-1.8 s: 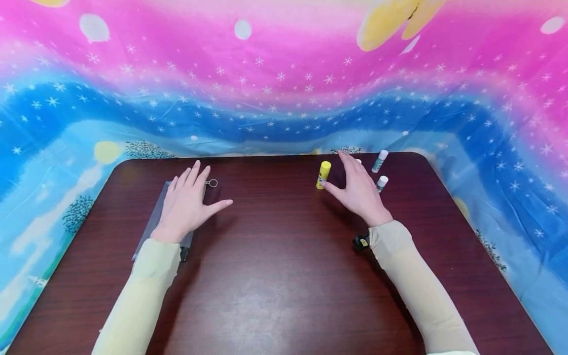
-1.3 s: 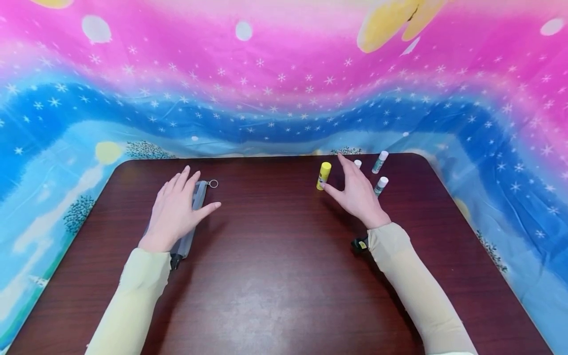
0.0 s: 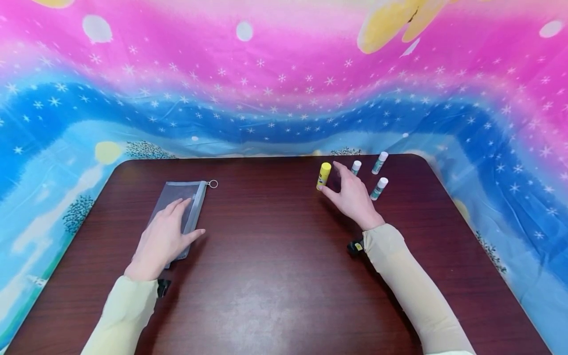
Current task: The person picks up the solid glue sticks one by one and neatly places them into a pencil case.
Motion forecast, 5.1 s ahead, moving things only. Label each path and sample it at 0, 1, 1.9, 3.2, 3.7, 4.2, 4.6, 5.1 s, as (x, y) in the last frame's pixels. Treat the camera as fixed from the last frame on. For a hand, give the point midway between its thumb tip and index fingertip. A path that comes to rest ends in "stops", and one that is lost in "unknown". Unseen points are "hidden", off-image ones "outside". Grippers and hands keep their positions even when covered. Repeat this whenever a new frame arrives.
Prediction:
gray mesh zipper pencil case: (174, 216) (174, 216) (180, 214) (200, 209) (214, 204) (223, 203) (228, 201) (232, 200)
left hand: (197, 217) (188, 235) (188, 232) (214, 217) (224, 211) (233, 211) (238, 210) (241, 206)

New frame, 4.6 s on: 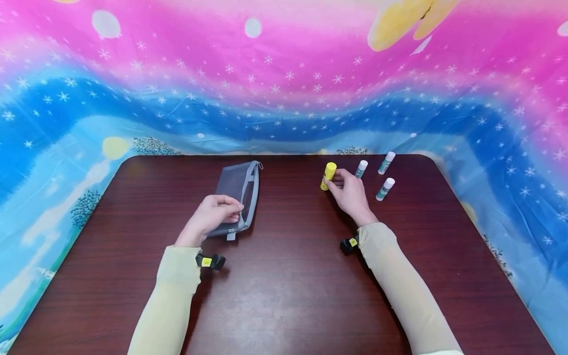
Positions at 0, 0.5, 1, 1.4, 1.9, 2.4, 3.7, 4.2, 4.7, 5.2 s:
gray mesh zipper pencil case: (234, 199) (238, 198) (241, 199) (246, 200) (251, 200) (253, 200) (260, 204) stops
yellow glue stick: (328, 177) (326, 173) (320, 170) (321, 166) (322, 165) (318, 166) (307, 173) (303, 178) (298, 183) (292, 187)
left hand: (243, 208) (246, 204) (249, 206) (254, 207) (259, 208) (261, 208) (268, 214) stops
right hand: (331, 177) (328, 174) (323, 171) (324, 167) (324, 166) (322, 167) (311, 174) (306, 178) (301, 183) (296, 187)

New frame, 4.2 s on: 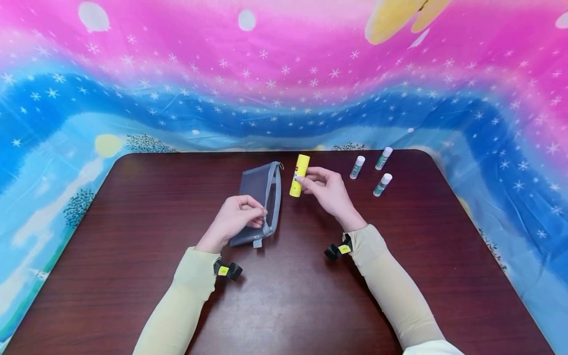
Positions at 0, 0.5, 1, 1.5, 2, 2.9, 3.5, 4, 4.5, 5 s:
yellow glue stick: (299, 176) (294, 181) (288, 185) (282, 187) (283, 190) (247, 194) stops
right hand: (303, 175) (298, 180) (293, 184) (290, 186) (290, 188) (285, 189) (290, 185) (294, 182) (303, 177) (313, 172)

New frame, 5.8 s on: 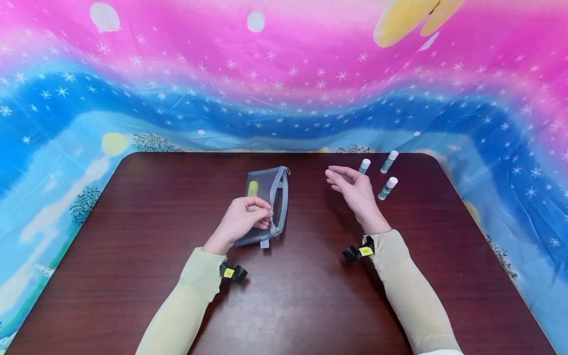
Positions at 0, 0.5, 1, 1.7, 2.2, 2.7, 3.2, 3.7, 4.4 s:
right hand: (332, 169) (344, 166) (352, 163) (364, 164) (375, 162) (386, 159) (397, 159) (407, 161) (409, 167)

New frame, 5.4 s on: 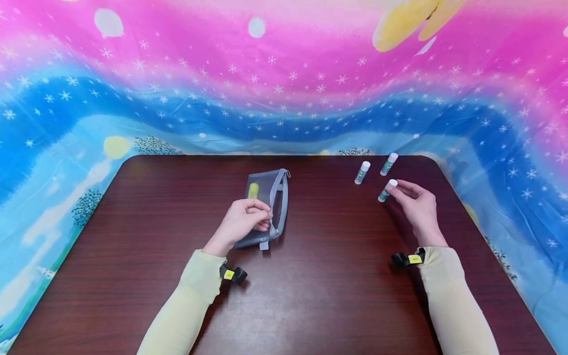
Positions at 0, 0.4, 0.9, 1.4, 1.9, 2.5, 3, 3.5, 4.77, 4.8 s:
right hand: (397, 184) (393, 189) (391, 191) (391, 191) (391, 192) (392, 191) (392, 191) (391, 189) (383, 186) (383, 186)

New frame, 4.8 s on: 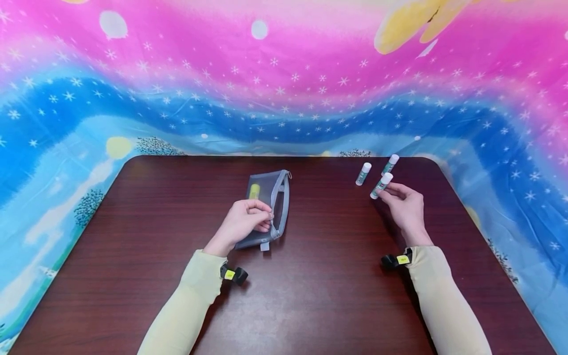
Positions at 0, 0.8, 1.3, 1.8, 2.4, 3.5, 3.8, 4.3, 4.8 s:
white and green glue stick: (381, 185) (371, 184) (363, 183) (355, 182) (343, 185) (325, 189) (321, 190) (314, 192) (306, 193)
right hand: (384, 187) (374, 185) (366, 183) (359, 183) (348, 186) (330, 188) (326, 190) (318, 191) (311, 194)

